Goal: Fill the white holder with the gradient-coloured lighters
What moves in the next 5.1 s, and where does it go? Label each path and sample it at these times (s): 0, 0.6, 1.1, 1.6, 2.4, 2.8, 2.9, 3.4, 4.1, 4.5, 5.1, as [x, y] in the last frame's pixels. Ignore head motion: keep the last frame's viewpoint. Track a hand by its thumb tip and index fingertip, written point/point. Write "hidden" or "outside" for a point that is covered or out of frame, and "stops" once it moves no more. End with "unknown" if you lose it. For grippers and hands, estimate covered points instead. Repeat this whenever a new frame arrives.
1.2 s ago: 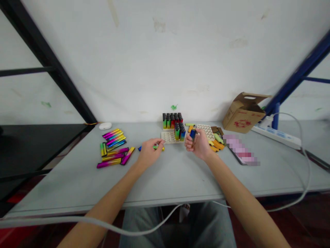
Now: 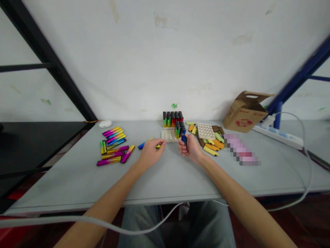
blue-to-gold gradient lighter: [184, 141] [183, 140] [178, 141] [173, 142] [175, 133] [177, 133] stops
green-to-gold gradient lighter: [158, 146] [158, 146] [158, 146] [158, 146] [158, 146] [158, 146] [158, 146] [158, 146] [158, 146] [157, 146] [171, 144]
left hand: [165, 144]/[166, 144] [166, 144]/[168, 146] [168, 145]/[170, 145] [170, 145]/[170, 143] [174, 132]/[173, 131] [176, 134]/[175, 130] [176, 134]/[175, 130] [176, 133]/[179, 129] [157, 132]/[161, 127] [154, 141]/[156, 140] [158, 143]/[159, 144]
right hand: [183, 133]/[184, 144] [184, 135]/[176, 136] [176, 137]/[172, 139] [170, 147]/[172, 137] [171, 155]/[171, 151] [171, 155]/[171, 151] [171, 156]/[171, 150] [172, 155]/[170, 150] [172, 155]/[170, 149] [165, 161]/[161, 149] [172, 146]/[169, 145]

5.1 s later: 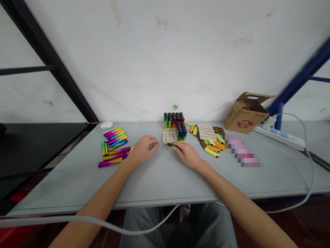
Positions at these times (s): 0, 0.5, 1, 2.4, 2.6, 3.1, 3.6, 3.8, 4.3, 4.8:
blue-to-gold gradient lighter: [150, 143] [149, 143] [150, 139] [168, 147] [175, 146] [182, 143] [191, 139] [191, 140] [189, 141] [187, 141]
left hand: [158, 145]/[160, 145] [153, 144]/[150, 141] [152, 141]/[152, 138] [168, 149]/[167, 147] [164, 142]/[163, 140] [159, 135]/[161, 141] [159, 136]/[161, 143] stops
right hand: [173, 147]/[170, 146] [175, 144]/[172, 146] [172, 155]/[170, 151] [168, 154]/[168, 156] [172, 150]/[172, 148] [178, 141]/[176, 141] [193, 128]/[192, 142] [192, 129]/[192, 142] [187, 135]/[188, 142] [186, 136]/[187, 144]

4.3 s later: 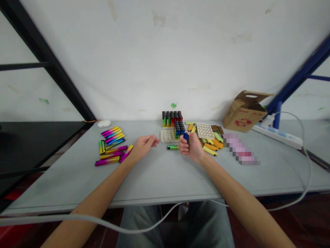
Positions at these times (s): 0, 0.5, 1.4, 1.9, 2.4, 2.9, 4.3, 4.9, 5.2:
blue-to-gold gradient lighter: [186, 140] [185, 140] [185, 137] [179, 137] [184, 137] [174, 141] [171, 133] stops
left hand: [157, 135]/[159, 143] [158, 135]/[159, 143] [157, 134]/[159, 140] [169, 146]/[168, 147] [169, 147]/[169, 150] [167, 145]/[167, 137] [170, 133]/[170, 131] stops
right hand: [184, 133]/[186, 141] [184, 134]/[185, 142] [186, 133]/[180, 136] [180, 134]/[178, 133] [183, 132]/[179, 130] [172, 147]/[174, 129] [178, 143]/[181, 134] stops

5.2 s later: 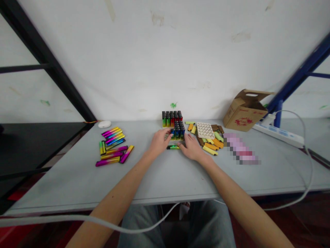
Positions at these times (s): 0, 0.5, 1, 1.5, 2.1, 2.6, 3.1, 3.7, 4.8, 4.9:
blue-to-gold gradient lighter: [115, 144] [115, 144] [115, 144] [116, 143] [149, 141] [149, 136] [170, 147] [176, 138] [186, 138] [186, 138]
left hand: [172, 135]/[172, 132] [161, 136]/[161, 133] [148, 140]/[144, 136] [147, 138]/[138, 134] [146, 145]/[153, 137] [151, 141]/[151, 137] [174, 154]/[171, 152] [173, 150]/[173, 155] [165, 141]/[166, 150] [165, 141]/[166, 150]
right hand: [179, 143]/[182, 135] [179, 143]/[182, 137] [178, 143]/[182, 136] [179, 143]/[183, 134] [179, 142]/[183, 133] [185, 135]/[190, 124] [170, 145]/[173, 149] [177, 135]/[172, 136] [195, 125]/[181, 132] [195, 125]/[179, 132]

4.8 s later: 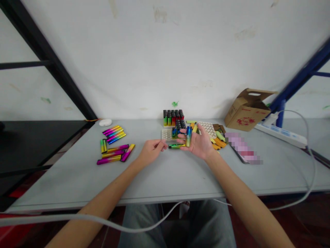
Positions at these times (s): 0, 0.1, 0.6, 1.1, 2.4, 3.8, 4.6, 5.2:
blue-to-gold gradient lighter: [189, 136] [188, 137] [191, 136] [191, 138] [188, 140] [174, 142] [165, 131] [169, 132]
left hand: [166, 140]/[167, 149] [166, 140]/[167, 149] [167, 140]/[167, 150] [167, 140]/[167, 150] [166, 141]/[167, 150] [172, 148]/[173, 145] [166, 135]/[166, 133] [168, 137]/[169, 136]
right hand: [197, 124]/[182, 131] [196, 124]/[180, 131] [193, 125]/[191, 137] [192, 127]/[193, 139] [186, 135]/[186, 141] [172, 145]/[170, 140] [182, 139]/[182, 135] [179, 144]/[182, 134]

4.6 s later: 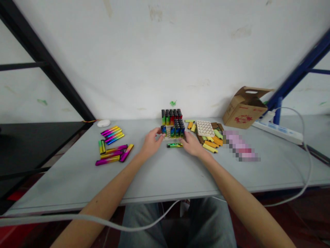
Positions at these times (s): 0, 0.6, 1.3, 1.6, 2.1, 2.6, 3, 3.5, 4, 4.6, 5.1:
bunch of blue and pink gradient lighters: [113, 135] [113, 135] [113, 135] [113, 135] [113, 135] [113, 135] [113, 135] [113, 135] [112, 137] [119, 136] [125, 135]
left hand: [164, 134]/[164, 133] [167, 137]/[167, 136] [164, 140]/[166, 137] [161, 140]/[162, 135] [137, 130]/[135, 126] [146, 139]/[141, 134] [156, 145]/[151, 140] [142, 137]/[134, 133] [135, 133]/[124, 131] [139, 137]/[131, 133] [140, 136]/[136, 131]
right hand: [180, 138]/[180, 134] [177, 143]/[180, 133] [176, 144]/[181, 134] [176, 145]/[183, 135] [177, 145]/[183, 135] [178, 145]/[183, 135] stops

